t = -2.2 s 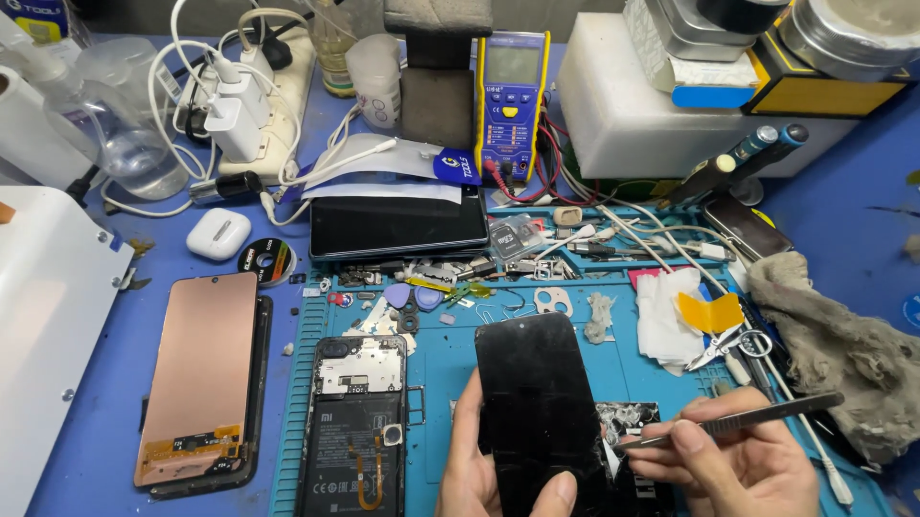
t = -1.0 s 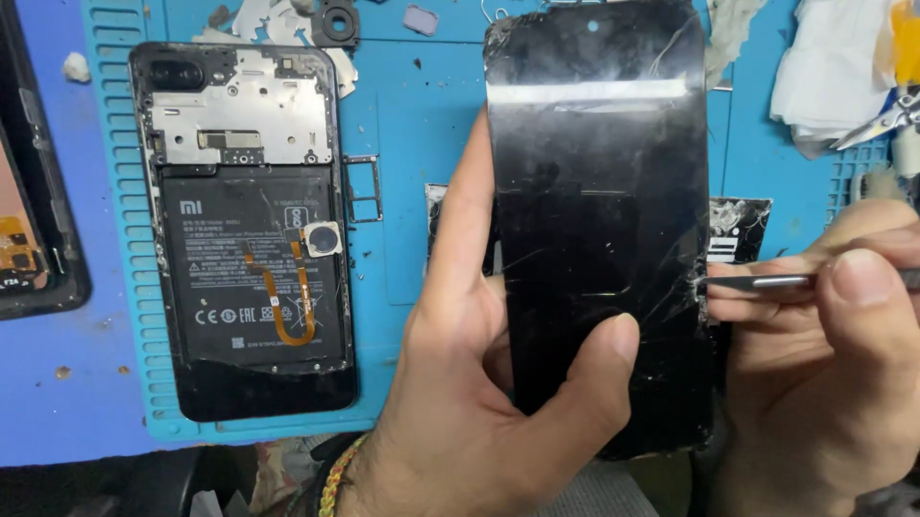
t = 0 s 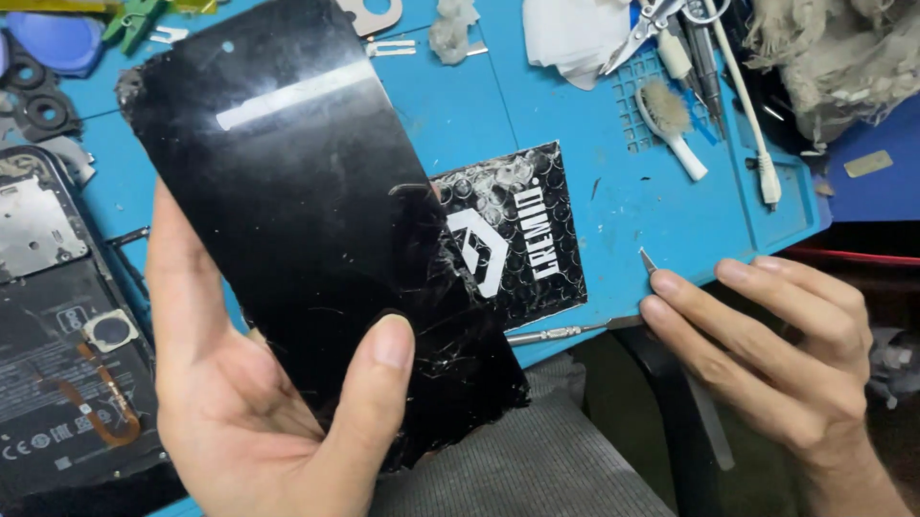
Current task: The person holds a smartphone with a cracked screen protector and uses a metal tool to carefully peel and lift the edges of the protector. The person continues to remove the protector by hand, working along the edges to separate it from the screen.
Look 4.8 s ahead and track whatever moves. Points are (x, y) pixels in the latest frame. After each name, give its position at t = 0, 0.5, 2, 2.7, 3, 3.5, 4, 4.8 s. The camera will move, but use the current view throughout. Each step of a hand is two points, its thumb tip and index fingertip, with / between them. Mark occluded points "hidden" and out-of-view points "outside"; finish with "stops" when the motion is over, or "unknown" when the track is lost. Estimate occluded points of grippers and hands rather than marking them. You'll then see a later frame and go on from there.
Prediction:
cracked black phone screen: (328, 230) (325, 241) (317, 283) (316, 266) (316, 259) (299, 276) (294, 276) (282, 275)
slim metal scalpel tool: (690, 359) (743, 408) (663, 203) (627, 195) (620, 203) (609, 209) (605, 205) (609, 199)
left hand: (393, 308)/(180, 149) (398, 316)/(171, 159) (357, 361)/(175, 163) (345, 355)/(182, 149) (343, 348)/(178, 145) (330, 349)/(122, 127) (332, 350)/(134, 116) (329, 355)/(126, 111)
right hand: (673, 313)/(644, 303) (696, 411)/(640, 291) (643, 215)/(600, 180) (594, 181)/(617, 155) (591, 187)/(619, 161) (578, 192)/(601, 172) (565, 194)/(599, 173) (566, 185)/(601, 165)

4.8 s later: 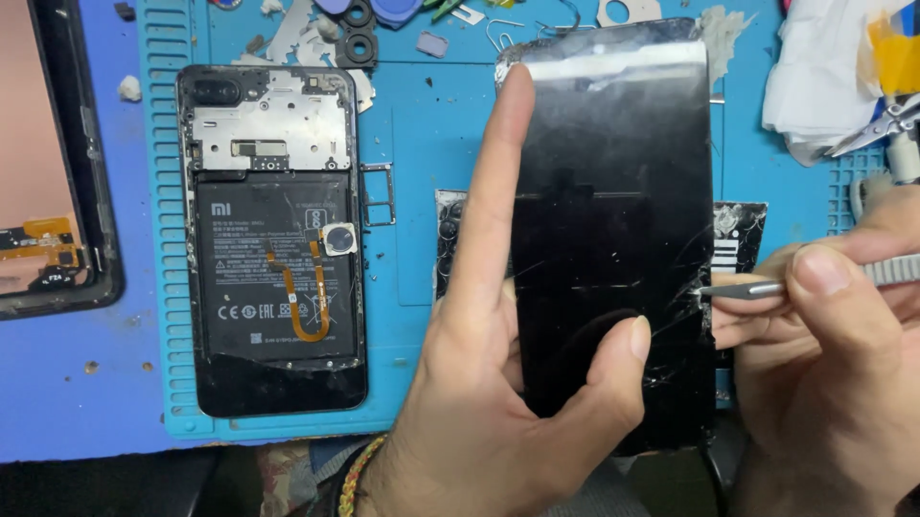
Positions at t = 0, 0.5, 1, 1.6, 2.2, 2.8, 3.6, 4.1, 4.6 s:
cracked black phone screen: (611, 241) (602, 247) (598, 250) (596, 257) (594, 221) (581, 221) (586, 257) (586, 248) (585, 239)
slim metal scalpel tool: (854, 277) (843, 280) (843, 287) (847, 295) (842, 303) (747, 427) outside (844, 276) (825, 286)
left hand: (636, 325)/(523, 70) (626, 326)/(509, 81) (618, 327)/(504, 83) (623, 336)/(512, 79) (624, 337)/(511, 117) (626, 328)/(502, 133) (620, 338)/(474, 81) (596, 317)/(490, 88) (596, 318)/(492, 96)
right hand: (814, 250)/(846, 243) (815, 263)/(840, 244) (807, 271)/(832, 252) (803, 275)/(813, 268) (792, 267)/(817, 286) (695, 356)/(710, 343) outside/(878, 261) (885, 256)/(847, 217) (843, 256)/(820, 239)

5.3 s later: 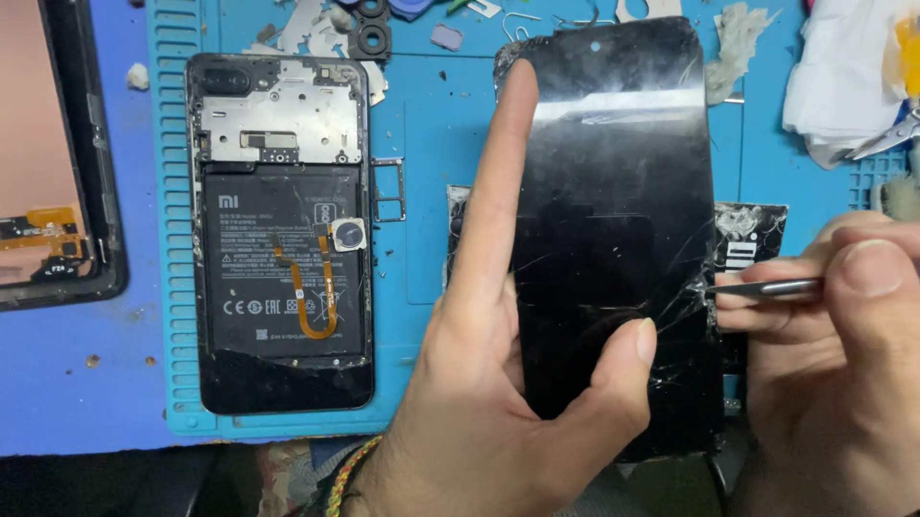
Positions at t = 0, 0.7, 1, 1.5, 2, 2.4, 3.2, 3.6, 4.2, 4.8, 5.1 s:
cracked black phone screen: (612, 241) (624, 254) (635, 260) (617, 216) (622, 209) (634, 201) (671, 237) (666, 218) (663, 205) (649, 232) (647, 250)
slim metal scalpel tool: (860, 286) (865, 275) (871, 280) (833, 253) (839, 250) (846, 244) outside outside outside outside outside
left hand: (628, 324)/(521, 75) (641, 334)/(532, 68) (653, 342)/(540, 72) (630, 255)/(519, 100) (634, 256)/(519, 90) (731, 273)/(502, 48) (709, 339)/(548, 82) (701, 340)/(553, 101) (699, 335)/(565, 170) (699, 335)/(535, 71) (690, 335)/(536, 69)
right hand: (865, 251)/(852, 233) (854, 247)/(872, 232) (860, 250)/(879, 240) (749, 234)/(764, 243) (755, 234)/(768, 240) (757, 219)/(765, 229) (843, 242)/(865, 241) (845, 234)/(862, 239) (860, 229)/(864, 238) (856, 229)/(869, 226) (849, 230)/(862, 229)

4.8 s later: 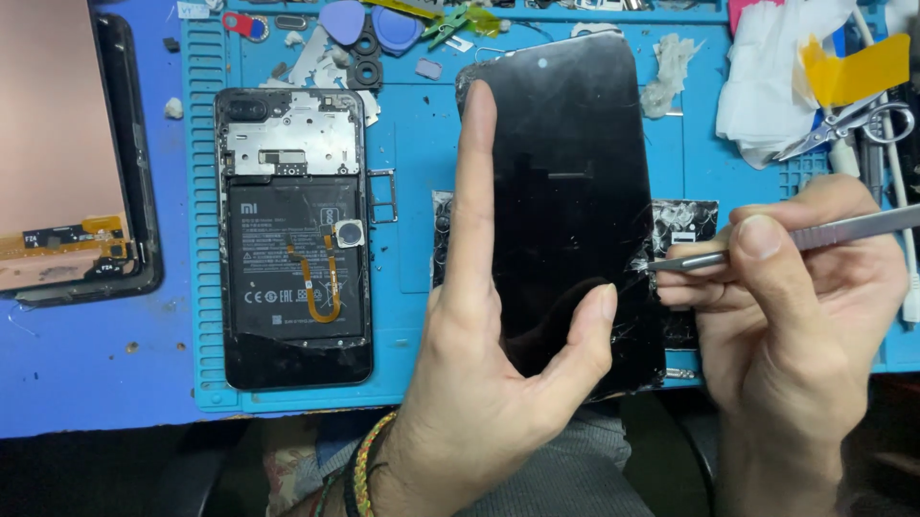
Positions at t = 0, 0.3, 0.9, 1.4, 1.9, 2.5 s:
cracked black phone screen: (563, 218) (562, 231) (558, 232) (550, 231) (545, 231) (555, 226)
slim metal scalpel tool: (802, 240) (798, 239) (794, 240) (792, 263) (777, 391) (900, 316)
left hand: (608, 296)/(474, 104) (599, 295)/(476, 103) (596, 289)/(471, 99) (590, 286)/(454, 101) (591, 276)/(448, 101) (594, 276)/(450, 91)
right hand: (750, 217)/(761, 215) (744, 218)/(757, 218) (738, 217)/(745, 221) (736, 227)/(757, 234) (679, 312)/(700, 314) (898, 311)/(903, 302)

